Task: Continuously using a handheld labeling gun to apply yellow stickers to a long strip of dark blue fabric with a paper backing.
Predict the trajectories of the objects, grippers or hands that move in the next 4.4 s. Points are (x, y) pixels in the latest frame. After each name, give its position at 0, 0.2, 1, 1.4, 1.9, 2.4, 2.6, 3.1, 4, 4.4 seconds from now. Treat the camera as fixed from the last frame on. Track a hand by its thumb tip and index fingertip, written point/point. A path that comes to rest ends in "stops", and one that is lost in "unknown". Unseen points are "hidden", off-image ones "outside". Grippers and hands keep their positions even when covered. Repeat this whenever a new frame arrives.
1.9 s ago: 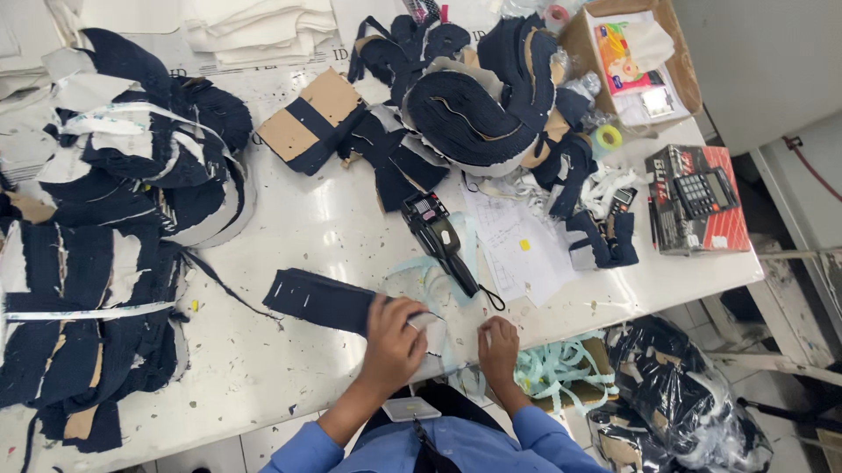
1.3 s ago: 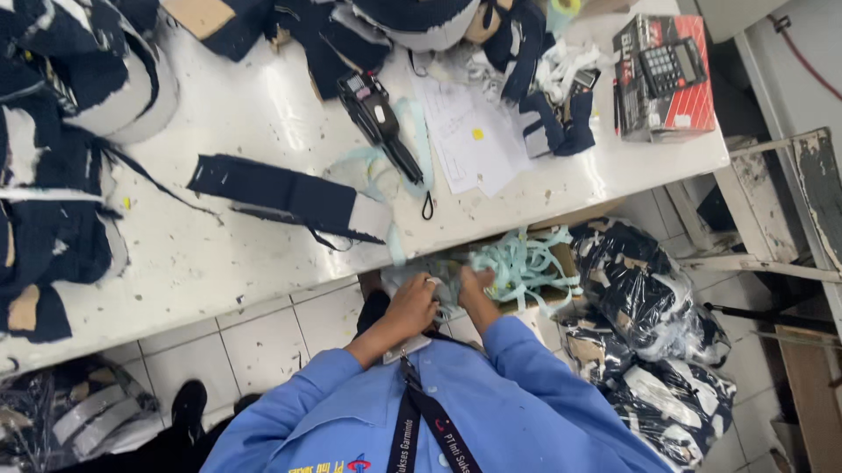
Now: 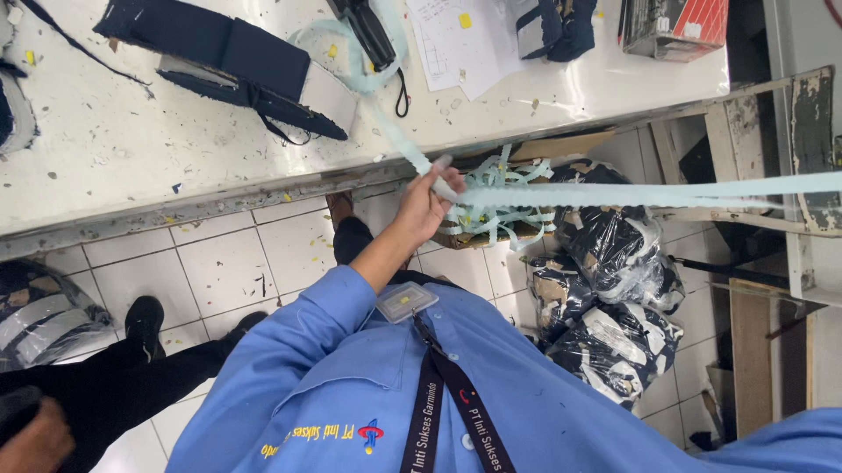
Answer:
black handheld labeling gun: (367, 26) (367, 26) (354, 2) (362, 104) (377, 131) (381, 127) (379, 135) (369, 125) (394, 79) (383, 124)
bundle of long navy fabric strips: (230, 59) (230, 59) (207, 51) (194, 32) (190, 35) (184, 30) (182, 27) (181, 28) (177, 18) (168, 16)
light blue label backing strip: (526, 196) (553, 212) outside stops
left hand: (439, 176)/(453, 169) (451, 233)/(442, 237) (249, 54)/(260, 27) (224, 31)/(225, 27) (212, 33)/(224, 41) (217, 31)/(231, 27) (205, 25)/(215, 33) (198, 33)/(219, 29) outside (200, 27)/(199, 25)

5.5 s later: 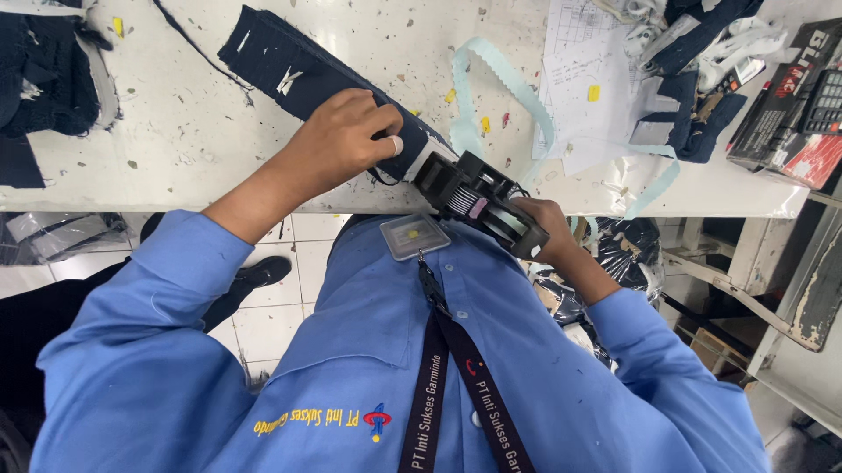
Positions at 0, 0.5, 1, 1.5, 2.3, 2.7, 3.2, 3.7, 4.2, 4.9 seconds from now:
black handheld labeling gun: (479, 201) (475, 197) (463, 189) (459, 185) (495, 195) (606, 225) (550, 114) (513, 71) (507, 79) (513, 132)
left hand: (376, 125)/(389, 150) (375, 131)/(393, 142) (380, 145)/(399, 139) (378, 145)/(406, 137) (383, 153)/(393, 141) (620, 313)/(688, 147) (600, 201)/(595, 81) (570, 156)/(538, 11) (578, 177)/(536, 29) (566, 287)/(545, 151)
right hand: (503, 237)/(508, 230) (482, 238)/(482, 219) (488, 235)/(490, 226) (484, 236)/(487, 226) (525, 249)/(520, 215) (718, 285)/(755, 128) (737, 156)/(668, 151) (740, 28)/(647, 126) (714, 73)/(652, 90) (676, 202)/(630, 197)

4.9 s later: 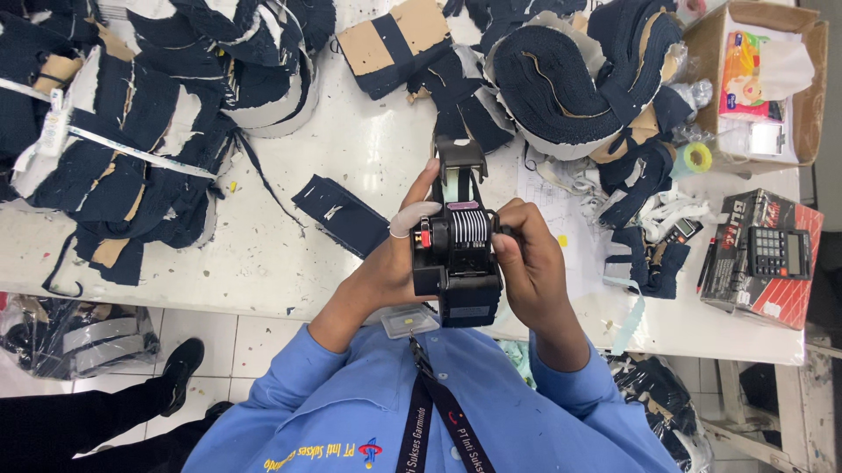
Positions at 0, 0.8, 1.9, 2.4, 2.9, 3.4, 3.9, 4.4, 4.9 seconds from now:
black handheld labeling gun: (459, 236) (533, 258) (543, 239) stops
bundle of long navy fabric strips: (350, 219) (374, 244) (373, 207) (573, 83) (496, 166) stops
rectangular navy fabric stack with tan paper: (395, 46) (395, 46) (395, 46) (403, 4) (354, 106) (330, 175) (358, 262) (319, 256) (370, 235)
left hand: (470, 302)/(441, 217) (400, 301)/(427, 253) (310, 172)/(306, 167) (402, 68)/outside (329, 135)/(339, 138) (308, 213)/(340, 208) (368, 267)/(334, 211) (360, 298)/(377, 242) (380, 264)/(340, 225)
right hand: (503, 238)/(493, 245) (539, 291)/(573, 271) (392, 189)/(422, 146) (617, 34)/(640, 43) (489, 88)/(489, 70) (345, 222)/(360, 162) (407, 226)/(387, 221) (371, 290)/(386, 228) (402, 265)/(401, 264)

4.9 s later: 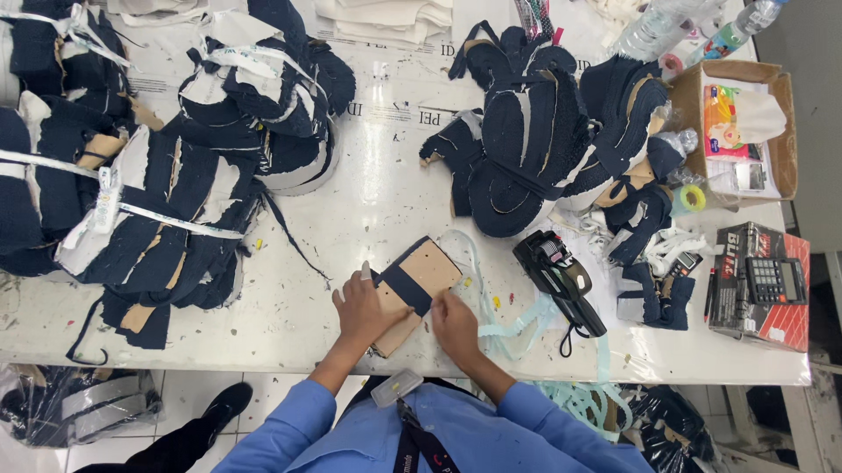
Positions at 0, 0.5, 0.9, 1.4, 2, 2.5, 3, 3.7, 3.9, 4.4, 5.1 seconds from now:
black handheld labeling gun: (558, 279) (558, 279) (558, 279) (552, 268) (502, 310) (488, 303) (498, 312) (497, 306) (490, 303) stops
light blue label backing strip: (507, 326) (486, 339) (609, 372) (566, 336) (566, 336) (566, 336) hidden hidden hidden hidden hidden
rectangular navy fabric stack with tan paper: (410, 292) (425, 297) (426, 299) (440, 292) (421, 272) (424, 261) (423, 267) (422, 264) (418, 268) stops
left hand: (418, 318)/(375, 281) (445, 322)/(416, 277) (436, 297)/(437, 291) (435, 335)/(423, 321) (437, 264)/(443, 254) (439, 274)/(430, 270) (431, 266)/(428, 258) (437, 275)/(434, 268) (433, 258)/(427, 257) (438, 264)/(429, 264) (431, 262)/(425, 258)
right hand: (435, 316)/(434, 315) (503, 380)/(497, 358) (656, 456)/(644, 448) (558, 311)/(574, 301) (508, 339)/(519, 333) (500, 331)/(501, 320) (508, 342)/(513, 333) (501, 329)/(507, 323) (503, 332)/(511, 324) (493, 322)/(506, 324) (499, 330)/(509, 322)

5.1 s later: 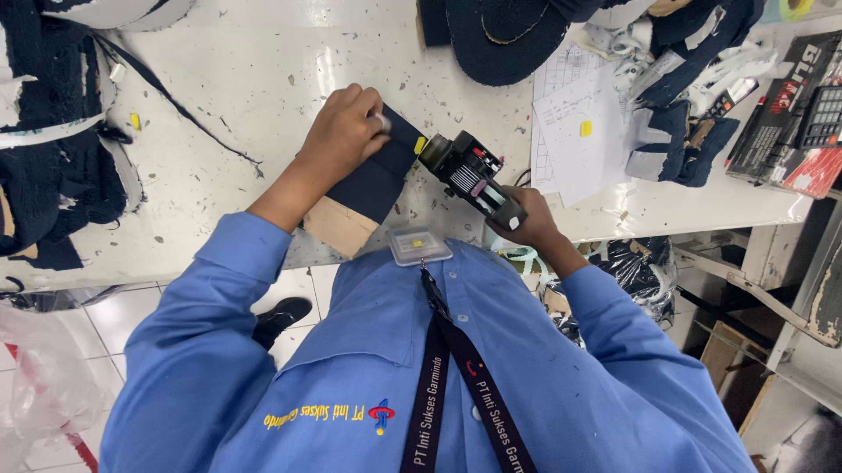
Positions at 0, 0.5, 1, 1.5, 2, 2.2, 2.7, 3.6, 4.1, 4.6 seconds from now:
left hand: (387, 151)/(377, 145) (383, 150)/(379, 143) (397, 163)/(378, 160) (391, 175)/(379, 169) (379, 145)/(368, 143) (392, 153)/(382, 146) (383, 169)/(389, 154) (396, 166)/(374, 162) (383, 169)/(377, 168) (373, 164)/(366, 150)
right hand: (484, 227)/(497, 213) (471, 220)/(492, 215) (476, 217)/(496, 216) (481, 223)/(491, 211) (480, 227)/(488, 205) (474, 224)/(487, 207) (469, 219)/(485, 216) (475, 217)/(486, 211) stops

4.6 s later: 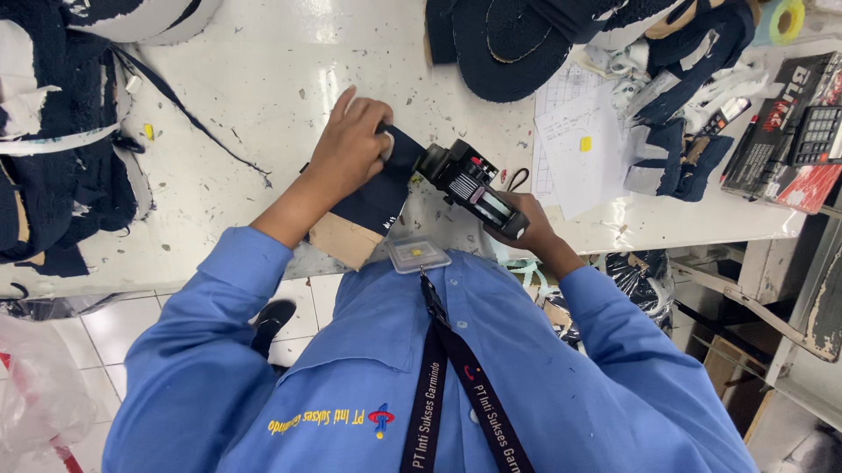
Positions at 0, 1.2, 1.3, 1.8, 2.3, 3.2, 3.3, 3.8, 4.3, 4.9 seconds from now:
black handheld labeling gun: (471, 187) (471, 187) (482, 185) (468, 182) (476, 181) (474, 183) (458, 177) (469, 187) (487, 165) (460, 202)
left hand: (385, 176)/(379, 163) (387, 162)/(385, 161) (388, 161)/(388, 162) (381, 153)/(384, 159) (382, 150)/(386, 155) (379, 168)/(387, 150) (378, 168)/(384, 156) (381, 158)/(386, 157) (382, 240)/(389, 227) (387, 171)/(390, 177)
right hand: (484, 231)/(493, 217) (484, 230)/(502, 229) (486, 226)/(501, 227) (484, 232)/(497, 217) (476, 224)/(487, 223) (469, 221)/(486, 222) (472, 224)/(488, 218) (484, 228)/(497, 221) (490, 217)/(504, 208) (466, 250)/(486, 243)

